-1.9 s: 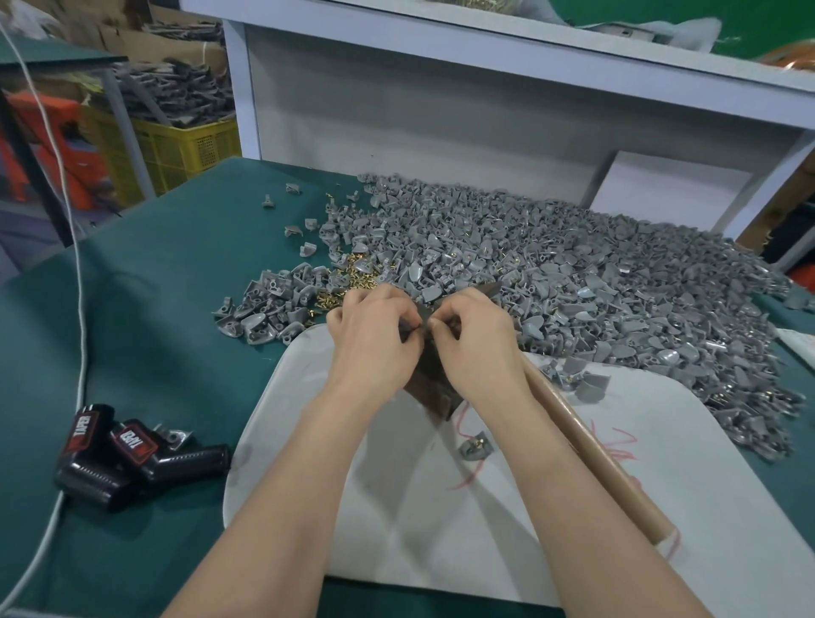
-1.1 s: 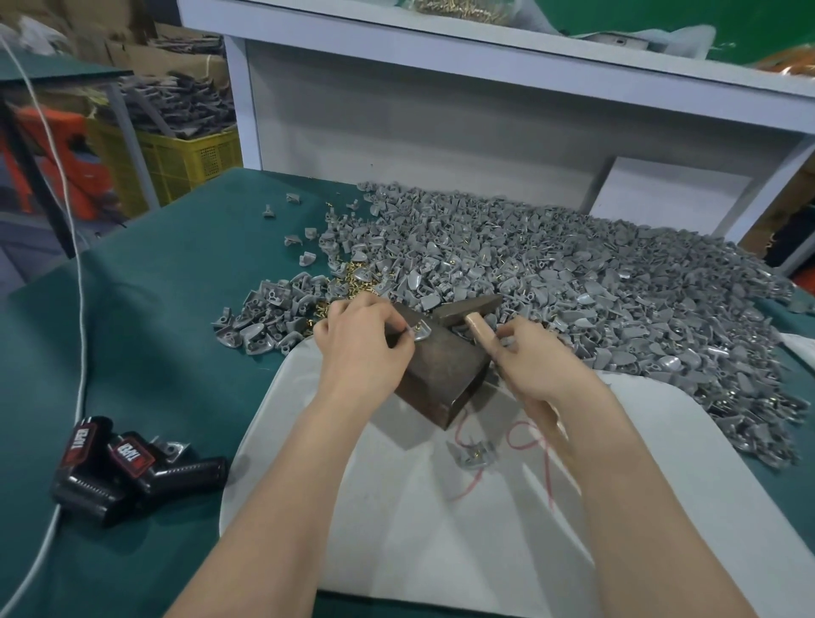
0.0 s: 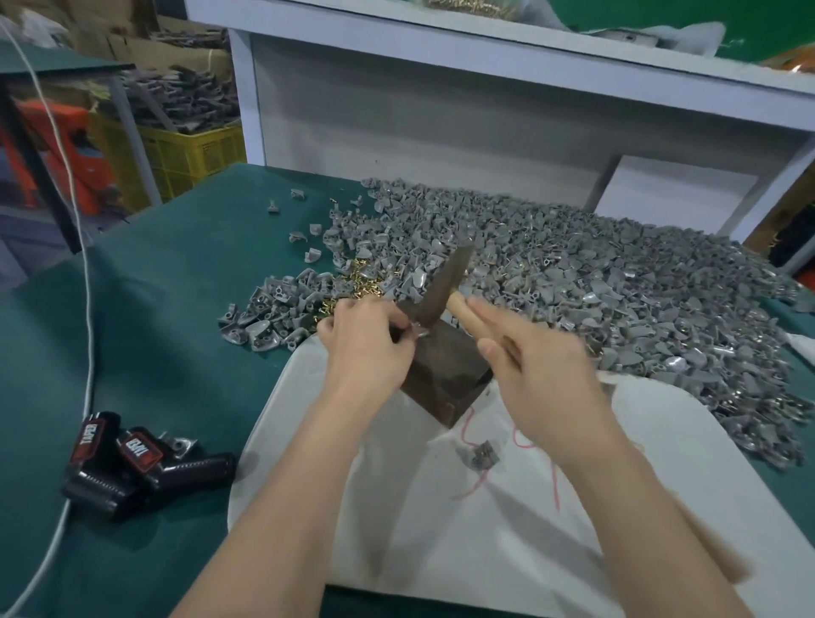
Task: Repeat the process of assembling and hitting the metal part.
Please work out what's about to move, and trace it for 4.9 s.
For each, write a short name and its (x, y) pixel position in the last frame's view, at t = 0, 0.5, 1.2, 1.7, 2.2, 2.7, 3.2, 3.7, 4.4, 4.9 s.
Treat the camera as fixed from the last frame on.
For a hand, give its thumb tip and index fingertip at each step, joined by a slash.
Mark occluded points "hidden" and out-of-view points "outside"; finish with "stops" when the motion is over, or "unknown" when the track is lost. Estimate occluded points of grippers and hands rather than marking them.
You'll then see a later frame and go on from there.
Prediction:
wooden-handled hammer: (586, 424) (567, 420) (571, 432) stops
small grey metal part: hidden hidden hidden hidden (397, 272) (290, 252) (283, 256) (375, 273) (423, 329) (421, 330)
left hand: (406, 319)/(411, 325) (409, 313)/(414, 319) (288, 271)/(279, 245) (294, 270)/(282, 241) (398, 279)/(395, 250) (280, 255)/(279, 260) (271, 264)/(277, 268) (369, 272)/(369, 271) (419, 320)/(418, 321) (418, 319)/(417, 322)
right hand: (487, 324)/(469, 277) (485, 316)/(493, 343) (360, 279)/(356, 259) (299, 302)/(298, 315) (408, 276)/(405, 273) (360, 279)/(364, 282) (345, 306)/(339, 296) (392, 256)/(385, 249) (427, 317)/(428, 322) (428, 317)/(427, 323)

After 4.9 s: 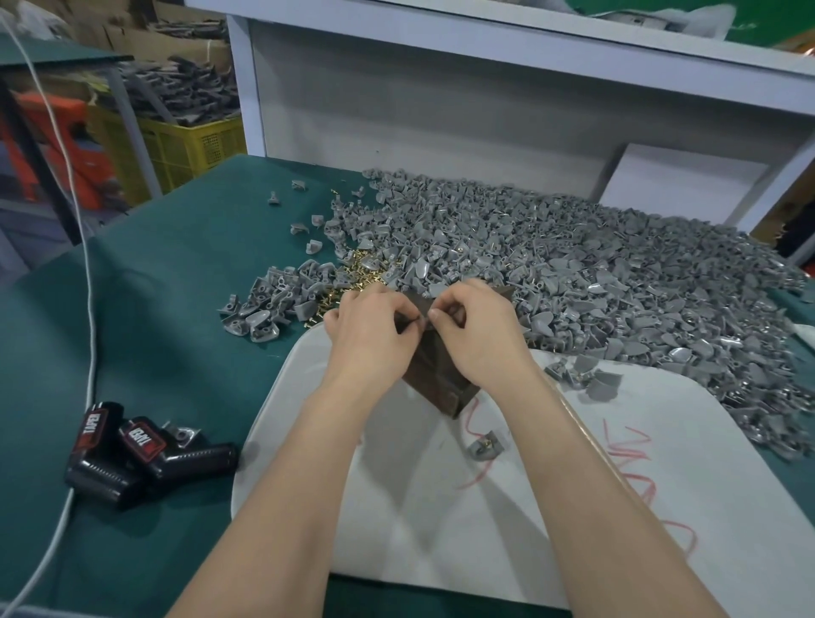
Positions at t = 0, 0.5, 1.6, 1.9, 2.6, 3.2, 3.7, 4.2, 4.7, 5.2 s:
wooden-handled hammer: (586, 431) (586, 431) (586, 431) (586, 431) (586, 406) (573, 343) (607, 404) (591, 401) (574, 420) (574, 420)
small grey metal part: (425, 320) (424, 319) (423, 319) (424, 320) (426, 319) (429, 317) (427, 323) (428, 317) (492, 331) hidden
left hand: (422, 309)/(421, 312) (421, 310)/(418, 309) (419, 310)/(416, 315) (418, 309)/(418, 314) (414, 310)/(415, 314) (418, 311)/(417, 316) (416, 314)/(413, 316) (418, 305)/(421, 312) (458, 300)/(466, 301) (318, 255)/(328, 245)
right hand: (432, 307)/(431, 313) (432, 307)/(431, 314) (428, 302)/(426, 311) (432, 305)/(430, 311) (511, 315)/(522, 322) (494, 290)/(483, 220) (490, 319)/(462, 261) (507, 296)/(514, 308) (486, 320)/(482, 325) (447, 457)/(449, 445)

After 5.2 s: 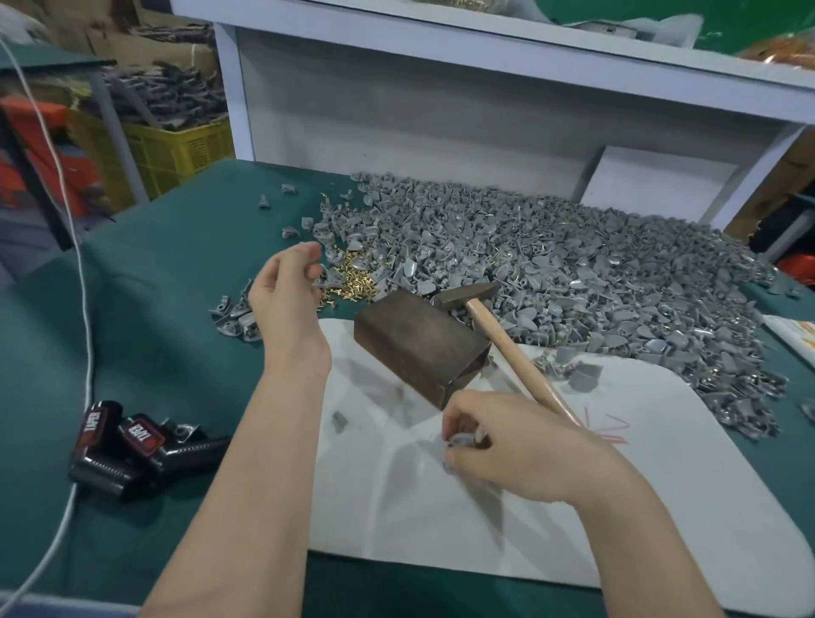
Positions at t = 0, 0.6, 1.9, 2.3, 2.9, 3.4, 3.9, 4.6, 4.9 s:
bunch of grey metal parts: (352, 223) (352, 223) (347, 228) (355, 225) (351, 236) (363, 261) (341, 257) stops
left hand: (310, 255)/(320, 246) (325, 243)/(339, 235) (310, 189)/(300, 186) (325, 197)/(324, 208) (324, 206)/(329, 219) (330, 233)/(345, 234) (296, 225)/(310, 220) (280, 221)/(288, 214) (297, 222)/(304, 214)
right hand: (437, 445)/(438, 433) (505, 216)/(540, 206) (355, 169)/(362, 171) (345, 177)/(342, 186) (350, 203)/(335, 211) (399, 234)/(384, 236) (406, 244)/(402, 232) (387, 266)/(379, 258) (349, 272)/(347, 264)

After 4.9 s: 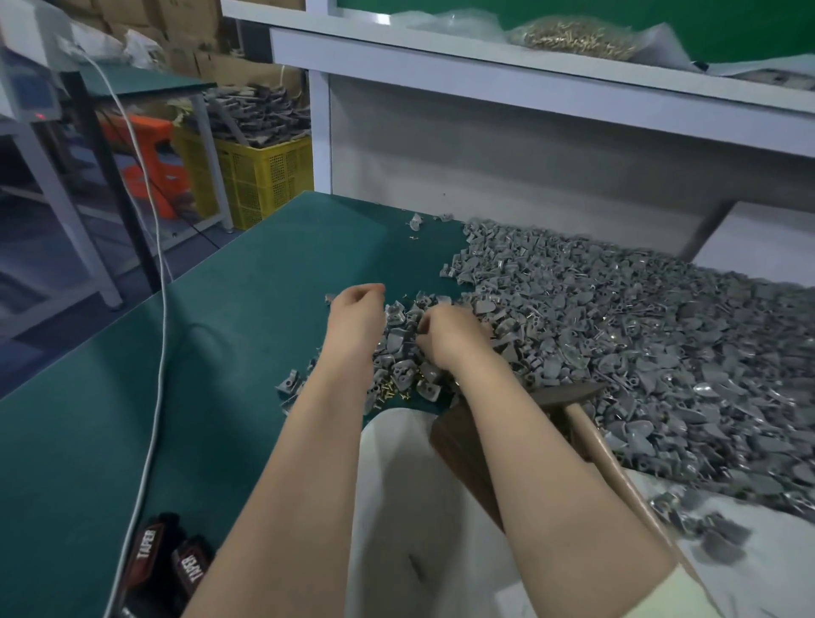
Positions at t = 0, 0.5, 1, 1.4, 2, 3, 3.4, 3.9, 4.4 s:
small grey metal part: hidden (463, 306) (370, 339) (359, 337) (381, 338) (499, 412) (503, 419) stops
left hand: (375, 293)/(382, 280) (464, 307)/(466, 297) (369, 343)/(365, 322) (367, 336)/(352, 322) (362, 332)/(374, 338) (493, 413)/(502, 409) (495, 419)/(502, 420) stops
right hand: (422, 340)/(420, 328) (468, 309)/(464, 311) (433, 377)/(413, 376) (395, 368)/(391, 364) (415, 355)/(419, 364) (505, 403)/(500, 403) (514, 409)/(510, 412) (515, 399)/(511, 396) (512, 408)/(507, 414)

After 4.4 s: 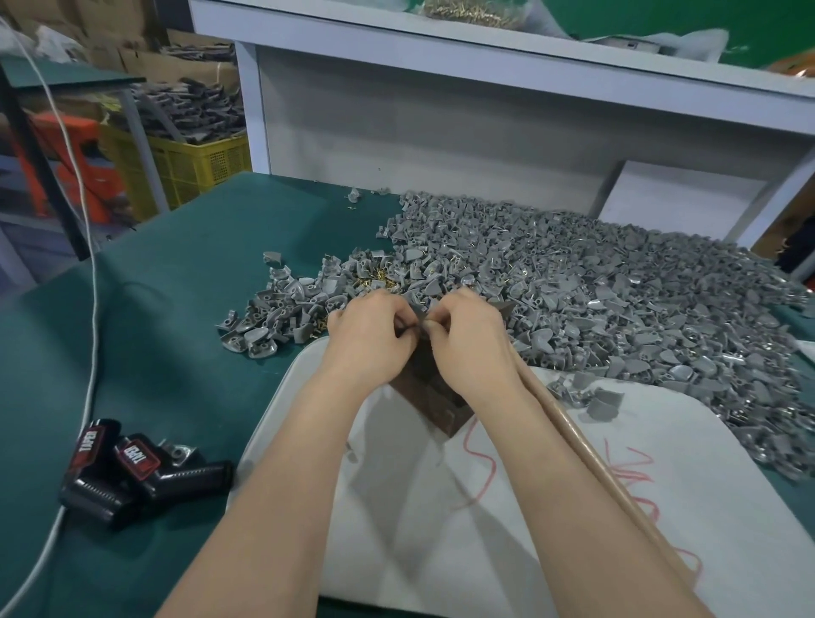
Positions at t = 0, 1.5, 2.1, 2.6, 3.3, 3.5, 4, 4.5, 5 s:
wooden-handled hammer: (583, 449) (575, 445) (593, 391) (596, 404) (578, 397) (577, 415) (585, 425) (592, 435) (592, 435)
small grey metal part: (422, 326) (428, 330) (422, 327) (421, 328) (420, 326) (412, 308) (429, 286) hidden hidden
left hand: (415, 326)/(419, 329) (416, 327)/(418, 331) (411, 328)/(415, 330) (411, 327)/(414, 328) (409, 324)/(410, 325) (401, 310)/(403, 311) (420, 300)/(428, 295) (263, 289)/(254, 273) (260, 290)/(251, 275)
right hand: (429, 318)/(426, 324) (492, 330)/(507, 339) (504, 302)/(496, 266) (489, 313)/(467, 267) (483, 326)/(467, 291) (513, 318)/(504, 326) (431, 293)/(430, 282) (338, 279)/(338, 258) (333, 304)/(329, 311)

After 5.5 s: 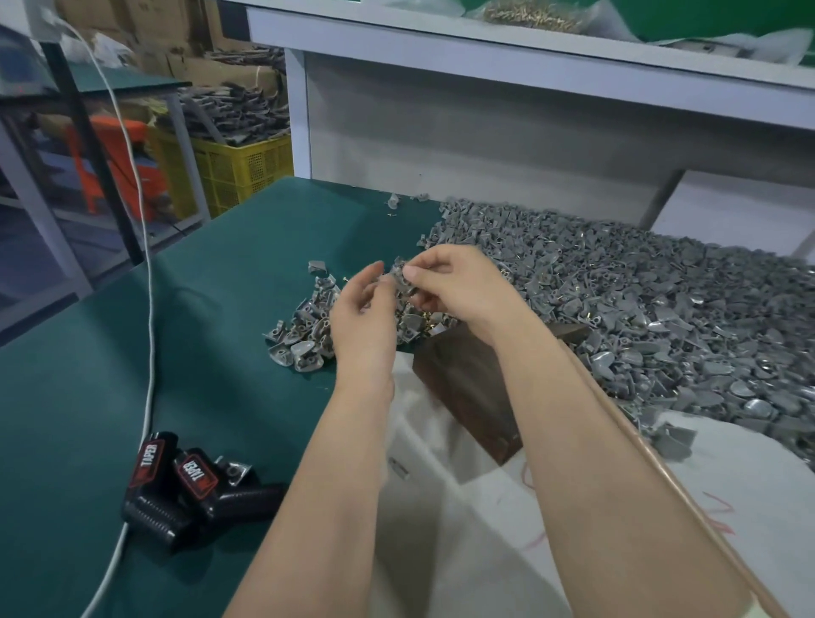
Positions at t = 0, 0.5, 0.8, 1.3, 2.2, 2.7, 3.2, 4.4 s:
small grey metal part: (399, 273) (334, 273) (338, 271) (336, 271) (476, 336) stops
left hand: (388, 276)/(388, 260) (329, 279)/(323, 269) (333, 283)/(328, 274) (329, 280)/(323, 283) (472, 337)/(470, 335) (469, 340)/(465, 336) (469, 340)/(467, 340) (463, 344)/(467, 346)
right hand: (403, 272)/(405, 274) (381, 328)/(371, 312) (379, 327)/(373, 309) (372, 322)/(372, 311) (491, 327)/(481, 322) (486, 331)/(480, 324) (485, 331)/(476, 332) (483, 330)/(478, 332)

